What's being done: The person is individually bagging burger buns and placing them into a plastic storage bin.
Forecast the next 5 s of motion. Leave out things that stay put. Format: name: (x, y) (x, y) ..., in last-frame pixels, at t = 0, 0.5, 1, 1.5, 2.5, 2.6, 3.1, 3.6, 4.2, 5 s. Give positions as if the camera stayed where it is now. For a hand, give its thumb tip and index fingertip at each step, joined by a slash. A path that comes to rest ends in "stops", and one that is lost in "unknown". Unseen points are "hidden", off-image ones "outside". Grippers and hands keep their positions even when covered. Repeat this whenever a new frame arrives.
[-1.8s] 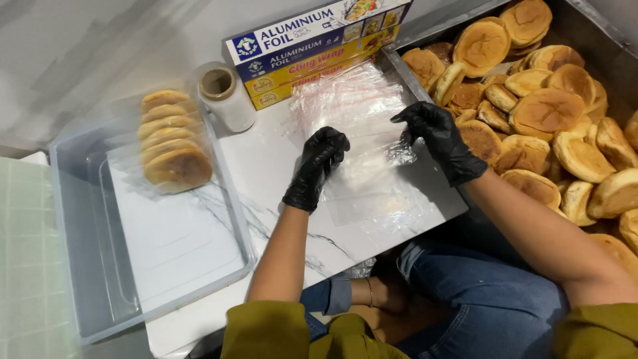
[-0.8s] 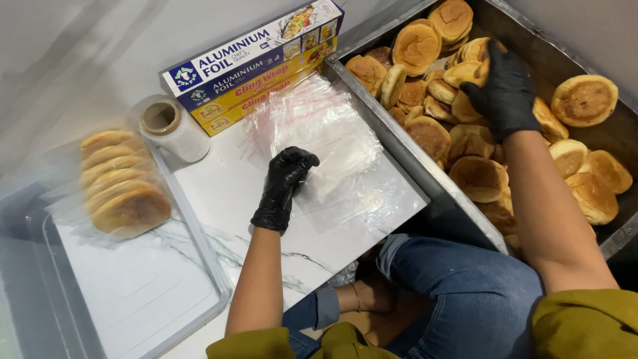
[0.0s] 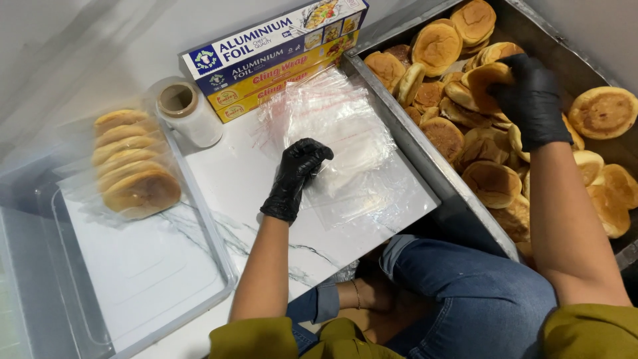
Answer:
golden burger bun with creased top: (492, 88) (459, 71) (338, 131) (337, 141) (329, 144) (329, 144) (330, 145) (330, 145) (332, 144) (336, 143)
clear plastic bag: (351, 182) (345, 183) (341, 187) (348, 192) (344, 196) (343, 196) (344, 197) (345, 197) (347, 197) (350, 196)
left hand: (326, 152)/(328, 157) (323, 152)/(328, 154) (320, 139)/(321, 129) (350, 150)/(341, 147) (342, 150)/(336, 150) (344, 149)/(337, 148) (344, 149)/(338, 151) (327, 139)/(334, 145) (340, 137)/(340, 150) (350, 171)/(335, 150)
right hand: (493, 90)/(497, 65) (478, 76)/(485, 65) (339, 140)/(341, 110) (341, 140)/(346, 116) (334, 162)/(339, 118) (337, 161)/(343, 115) (333, 165)/(347, 112) (346, 147)/(349, 113) (344, 140)/(347, 114) (334, 128)/(345, 115)

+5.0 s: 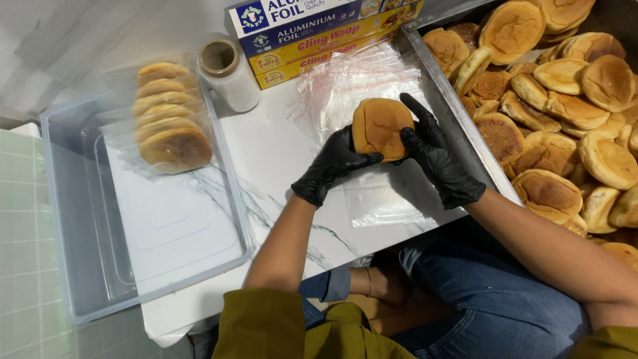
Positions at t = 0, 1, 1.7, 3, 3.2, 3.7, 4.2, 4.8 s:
left hand: (389, 160)/(375, 135) (382, 129)/(381, 126) (385, 146)/(376, 129) (374, 157)/(371, 138) (373, 152)/(371, 134) (393, 133)/(383, 128) (380, 132)/(379, 134) (383, 131)/(383, 130)
right hand: (382, 111)/(396, 98) (386, 113)/(395, 103) (393, 128)/(401, 96) (393, 131)/(405, 93) (392, 130)/(405, 94) (383, 148)/(402, 96) (377, 151)/(399, 95) (384, 154)/(382, 115)

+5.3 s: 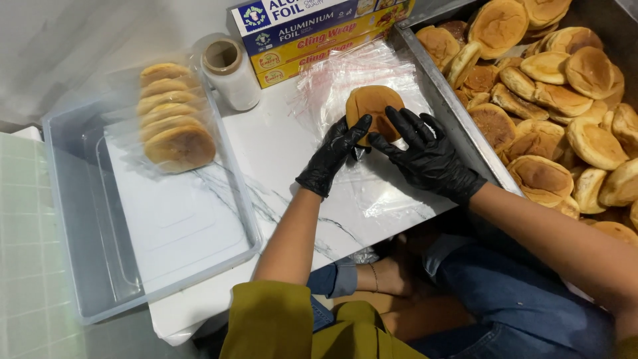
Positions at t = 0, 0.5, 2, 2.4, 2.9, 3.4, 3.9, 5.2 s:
golden burger bun with creased top: (375, 115) (376, 115) (379, 115) (383, 119) (391, 130) (391, 141) (404, 124) (405, 92)
clear plastic bag: (383, 177) (382, 178) (390, 172) (392, 173) (391, 171) (388, 179) (387, 172) (393, 167)
left hand: (380, 116)/(381, 121) (380, 122)/(377, 128) (375, 126)/(374, 122) (381, 130)/(379, 123) (385, 146)/(381, 114) (383, 151)/(381, 110) (378, 140)/(378, 108) (371, 136)/(377, 128)
right hand: (389, 154)/(372, 138) (393, 158)/(374, 141) (392, 136)/(396, 83) (393, 129)/(398, 79) (391, 140)/(401, 115) (400, 141)/(404, 134) (406, 124)/(418, 113) (415, 100)/(423, 79)

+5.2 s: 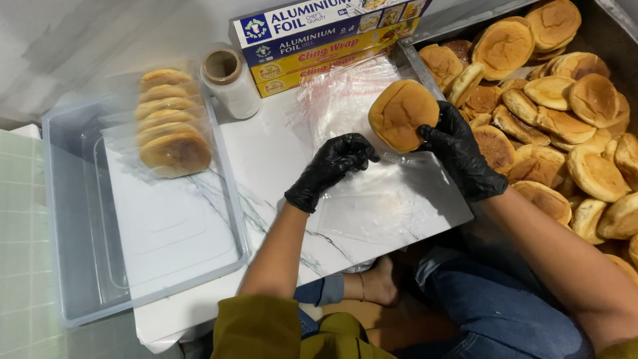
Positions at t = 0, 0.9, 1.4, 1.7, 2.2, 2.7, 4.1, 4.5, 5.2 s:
golden burger bun with creased top: (404, 116) (398, 141) (388, 156) (395, 171) (395, 161) (393, 167) (386, 166) (382, 172) (378, 167)
clear plastic bag: (387, 191) (386, 182) (384, 181) (387, 183) (381, 179) (384, 178) (381, 171) (380, 171) (384, 155)
left hand: (367, 158)/(373, 150) (365, 149)/(367, 148) (363, 138)/(357, 140) (363, 141)/(364, 148) (373, 155)/(371, 144) (385, 170)/(379, 152) (379, 166)/(379, 133) (384, 166)/(383, 132) (378, 165)/(375, 130)
right hand: (413, 124)/(423, 103) (409, 140)/(404, 102) (403, 147)/(389, 118) (385, 163)/(379, 139) (389, 151)/(388, 126) (397, 151)/(397, 133) (391, 158)/(397, 131) (396, 160)/(401, 143) (428, 115)/(432, 98)

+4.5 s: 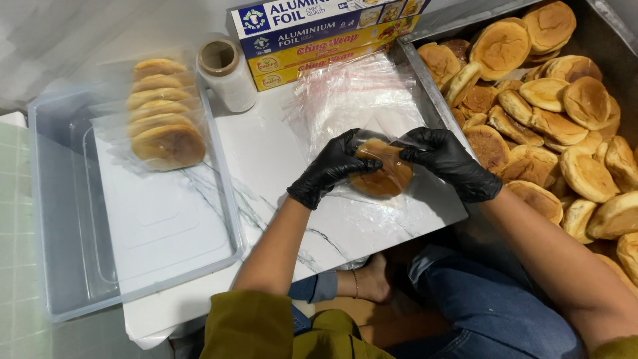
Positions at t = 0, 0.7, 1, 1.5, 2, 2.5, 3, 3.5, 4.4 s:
golden burger bun with creased top: (381, 169) (377, 164) (378, 157) (381, 147) (390, 152) (386, 160) (398, 144) (397, 146) (381, 147)
clear plastic bag: (379, 168) (383, 152) (383, 146) (382, 142) (382, 143) (386, 144) (398, 130) (399, 132) (388, 131)
left hand: (384, 163)/(383, 128) (378, 161)/(375, 127) (375, 156)/(371, 120) (376, 153)/(370, 118) (363, 130)/(383, 119) (364, 126)/(374, 107) (389, 165)/(387, 126) (376, 179)/(383, 128) (363, 117)/(373, 110)
right hand: (395, 158)/(400, 140) (428, 113)/(432, 96) (427, 118)/(436, 89) (409, 120)/(417, 123) (415, 114)/(419, 115) (389, 128)/(394, 116) (412, 109)/(412, 108) (416, 107)/(414, 107) (418, 114)/(415, 116)

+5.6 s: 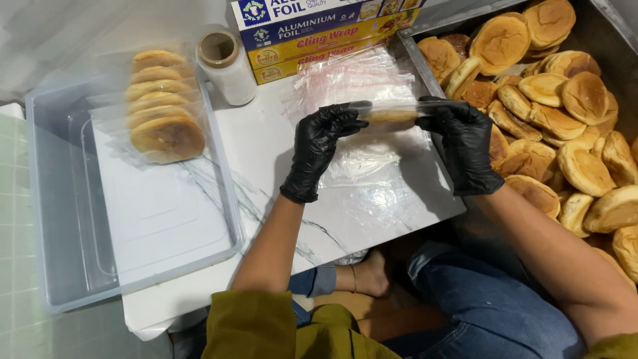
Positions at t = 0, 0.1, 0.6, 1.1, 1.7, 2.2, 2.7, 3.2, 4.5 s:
golden burger bun with creased top: (390, 118) (393, 111) (384, 115) (381, 121) (379, 122) (377, 125) (377, 126) (368, 119) (404, 136)
clear plastic bag: (390, 113) (395, 110) (389, 111) (387, 116) (383, 116) (383, 119) (382, 125) (374, 121) (397, 131)
left hand: (349, 112)/(352, 106) (350, 114)/(353, 105) (358, 114)/(352, 112) (356, 114)/(355, 112) (348, 111)/(344, 101) (345, 110)/(342, 99) (338, 111)/(352, 104) (325, 109)/(345, 104) (382, 130)/(367, 100)
right hand: (430, 101)/(431, 103) (434, 103)/(436, 103) (428, 107)/(433, 108) (428, 102)/(430, 107) (426, 104)/(431, 112) (421, 100)/(433, 92) (419, 101)/(420, 96) (392, 141)/(402, 107) (439, 101)/(440, 104)

